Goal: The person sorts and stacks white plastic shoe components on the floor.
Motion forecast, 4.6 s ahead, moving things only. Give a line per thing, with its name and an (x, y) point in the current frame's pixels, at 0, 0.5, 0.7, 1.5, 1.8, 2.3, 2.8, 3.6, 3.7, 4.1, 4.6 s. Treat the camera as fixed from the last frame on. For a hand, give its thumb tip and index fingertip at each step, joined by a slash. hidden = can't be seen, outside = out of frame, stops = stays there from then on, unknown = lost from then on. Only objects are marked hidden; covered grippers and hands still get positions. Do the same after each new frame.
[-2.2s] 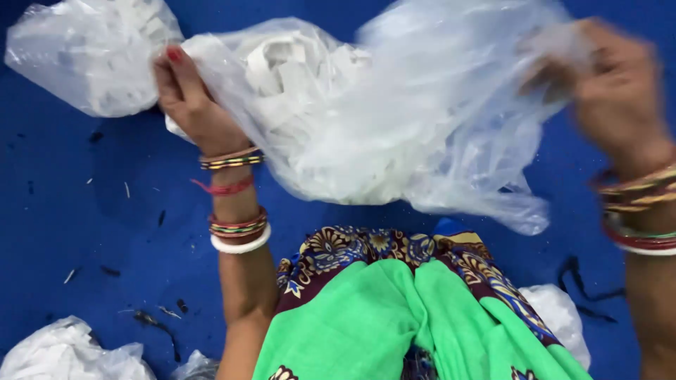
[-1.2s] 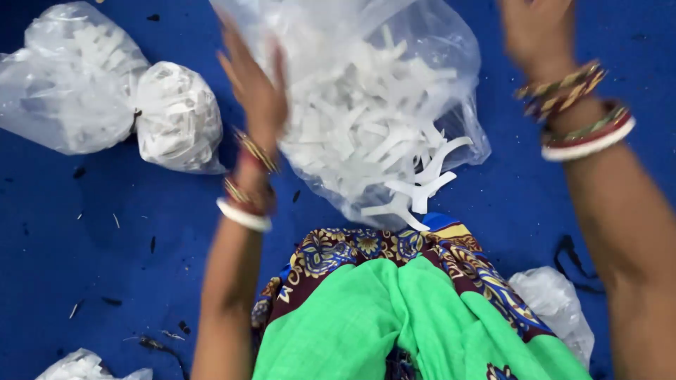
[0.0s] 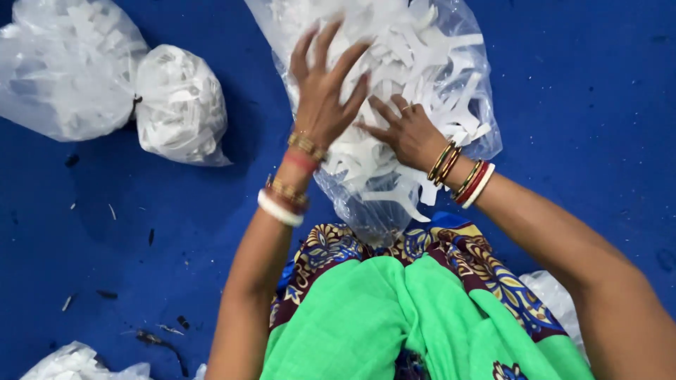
clear plastic bag of white shoe components: (391, 106) (375, 91) (363, 87) (373, 92) (366, 90) (374, 98) (361, 123) stops
stack of white Y-shaped components: (401, 196) (401, 196) (401, 196) (401, 196) (401, 196) (401, 196) (387, 206) (365, 211) (352, 207) (348, 199) (364, 199)
left hand: (368, 84)/(368, 49) (307, 84)/(238, 19) (307, 77)/(233, 32) (309, 100)/(282, 76) (337, 110)/(325, 79) (329, 115)/(327, 84) (350, 192)/(353, 184) (364, 195)/(379, 185) (350, 187)/(368, 186) (358, 190)/(367, 187) (367, 188)/(383, 183)
right hand: (393, 145)/(356, 127) (400, 153)/(365, 138) (395, 160)/(365, 134) (406, 147)/(400, 121) (404, 146)/(387, 97) (425, 144)/(400, 127) (392, 216)/(387, 191) (385, 207)/(386, 192) (402, 193)/(412, 178) (419, 191)/(425, 180) (375, 210)/(378, 189)

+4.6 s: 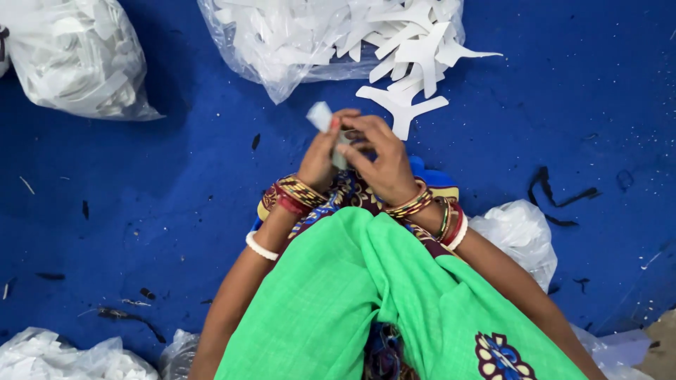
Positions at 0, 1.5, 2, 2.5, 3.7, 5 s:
stack of white Y-shaped components: (334, 135) (307, 132) (311, 133) (337, 139) (317, 133) (317, 130)
white Y-shaped shoe component: hidden (425, 139) (552, 92) stops
white Y-shaped shoe component: (423, 51) (423, 51) (420, 59) (365, 145) hidden hidden
left hand: (336, 121)/(353, 114) (302, 118)/(318, 119) (308, 119)/(325, 121) (322, 129)/(352, 125) (313, 127)/(319, 122) (302, 117)/(321, 122)
right hand: (348, 147)/(348, 121) (435, 129)/(437, 121) (442, 49)/(450, 54) (357, 129)/(346, 124) (413, 58)/(409, 50) (481, 104)/(494, 96)

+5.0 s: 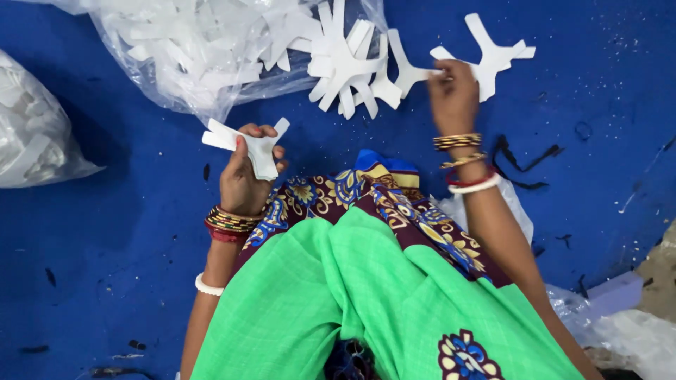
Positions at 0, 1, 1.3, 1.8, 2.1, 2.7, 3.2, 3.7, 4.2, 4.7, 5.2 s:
stack of white Y-shaped components: (256, 147) (284, 141) (260, 141) (254, 141) (278, 142) (270, 146) (266, 141) (266, 141) (274, 141) (282, 136) (264, 146)
white Y-shaped shoe component: (408, 74) (382, 82) (382, 82) (382, 82) (382, 82) (382, 82) (382, 82) (382, 82) (391, 86) (293, 136) hidden
white Y-shaped shoe component: hidden (343, 62) (345, 67) (338, 82) (306, 128) (278, 151) hidden hidden hidden hidden hidden
white Y-shaped shoe component: hidden hidden hidden hidden (352, 70) (346, 77) (365, 68) (511, 96) (478, 63) stops
left hand: (239, 137)/(259, 137) (257, 138)/(292, 113) (263, 138)/(266, 129) (252, 134)/(262, 127) (279, 135)/(276, 104) (255, 134)/(275, 132) (266, 142)/(273, 124) (268, 143)/(274, 126) (273, 142)/(279, 126) (293, 138)/(304, 116) (244, 132)/(265, 130)
right hand: (430, 77)/(441, 66) (306, 121)/(310, 108) (358, 78)/(357, 55) (368, 75)/(360, 71) (328, 126)/(327, 115) (335, 97)/(340, 90) (369, 78)/(377, 70) (509, 77)/(518, 67) (402, 84)/(418, 72) (310, 152)/(315, 139) (345, 92)/(358, 83)

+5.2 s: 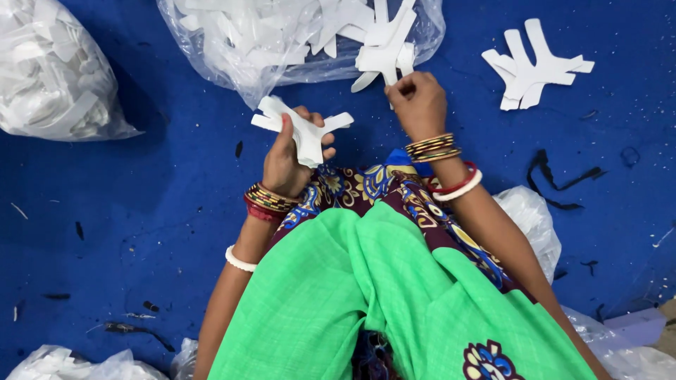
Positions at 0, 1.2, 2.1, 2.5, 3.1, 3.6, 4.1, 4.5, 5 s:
stack of white Y-shaped components: (303, 133) (303, 135) (310, 135) (305, 133) (303, 133) (322, 127) (302, 132) stops
white Y-shaped shoe component: hidden (383, 57) (552, 67) (543, 69) (543, 69) (543, 69) (543, 69) (543, 69) hidden
white Y-shaped shoe component: hidden hidden (389, 37) (389, 37) (438, 73) (423, 99) (309, 135) hidden hidden
white Y-shaped shoe component: hidden hidden hidden hidden (394, 57) (394, 57) (394, 57) (393, 67) (474, 69)
left hand: (287, 116)/(306, 117) (302, 126)/(313, 124) (307, 125)/(317, 125) (303, 125)/(313, 123) (300, 122)/(312, 122) (320, 119)/(336, 110) (306, 129)/(313, 119) stops
right hand: (388, 90)/(402, 83) (369, 102)/(373, 84) (540, 79)/(557, 65) (449, 75)/(455, 65) (449, 88)/(461, 72) (444, 113)/(452, 93) (375, 98)/(375, 79) (396, 83)/(409, 71) (476, 91)/(479, 86)

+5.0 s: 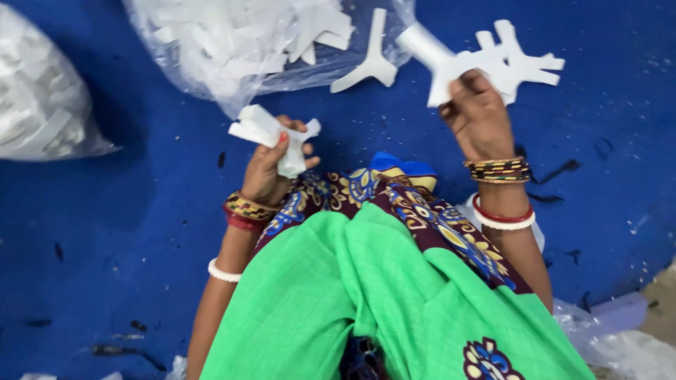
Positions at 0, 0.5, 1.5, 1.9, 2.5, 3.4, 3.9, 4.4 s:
stack of white Y-shaped components: (283, 138) (286, 138) (259, 131) (242, 101) (226, 109) (224, 125) stops
white Y-shaped shoe component: (448, 68) (521, 59) stops
white Y-shaped shoe component: (375, 65) (375, 65) (274, 132) hidden hidden hidden hidden hidden
white Y-shaped shoe component: hidden hidden hidden hidden hidden hidden (380, 97) (403, 104)
left hand: (285, 135)/(291, 126) (287, 133)/(294, 125) (260, 124)/(266, 117) (242, 93)/(240, 70) (215, 99)/(225, 88) (213, 115)/(220, 102) (218, 113)/(225, 102) (218, 116)/(225, 104)
right hand: (451, 88)/(454, 84) (446, 93)/(453, 86) (333, 45)/(336, 14) (282, 42)/outside (378, 101)/(355, 57) (353, 72)/(350, 54) (370, 108)/(368, 90) (418, 108)/(423, 105)

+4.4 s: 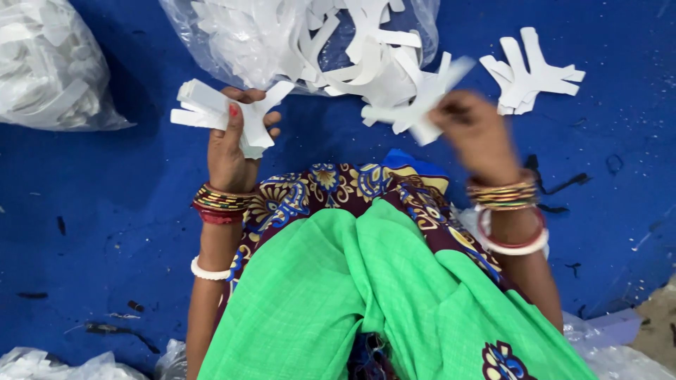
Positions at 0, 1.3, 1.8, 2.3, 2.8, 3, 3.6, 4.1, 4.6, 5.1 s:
stack of white Y-shaped components: (243, 117) (276, 119) (270, 123) (272, 119) (283, 126) (296, 128) (322, 129) (295, 123) stops
white Y-shaped shoe component: (420, 110) (531, 82) (531, 82) hidden hidden hidden hidden hidden hidden hidden
white Y-shaped shoe component: hidden hidden (431, 88) (535, 80) (535, 80) (535, 80) (535, 80) (535, 80) (535, 80) hidden
white Y-shaped shoe component: hidden hidden hidden (401, 93) (390, 90) (423, 86) (336, 128) (306, 122) hidden hidden
white Y-shaped shoe component: hidden hidden hidden hidden hidden hidden hidden (418, 82) (409, 78) (506, 98)
left hand: (234, 106)/(241, 94) (273, 112)/(279, 102) (267, 113)/(273, 103) (271, 109)/(279, 99) (282, 117)/(292, 106) (296, 121)/(306, 111) (313, 126)/(320, 96) (297, 124)/(293, 102) stops
right hand: (435, 115)/(440, 113) (532, 103)/(549, 100) (414, 97)/(433, 81) (534, 100)/(563, 93) (395, 90)/(402, 80) (436, 104)/(439, 94) (357, 143)/(351, 138) (427, 97)/(432, 85) (410, 82)/(425, 75) (523, 99)/(526, 84)

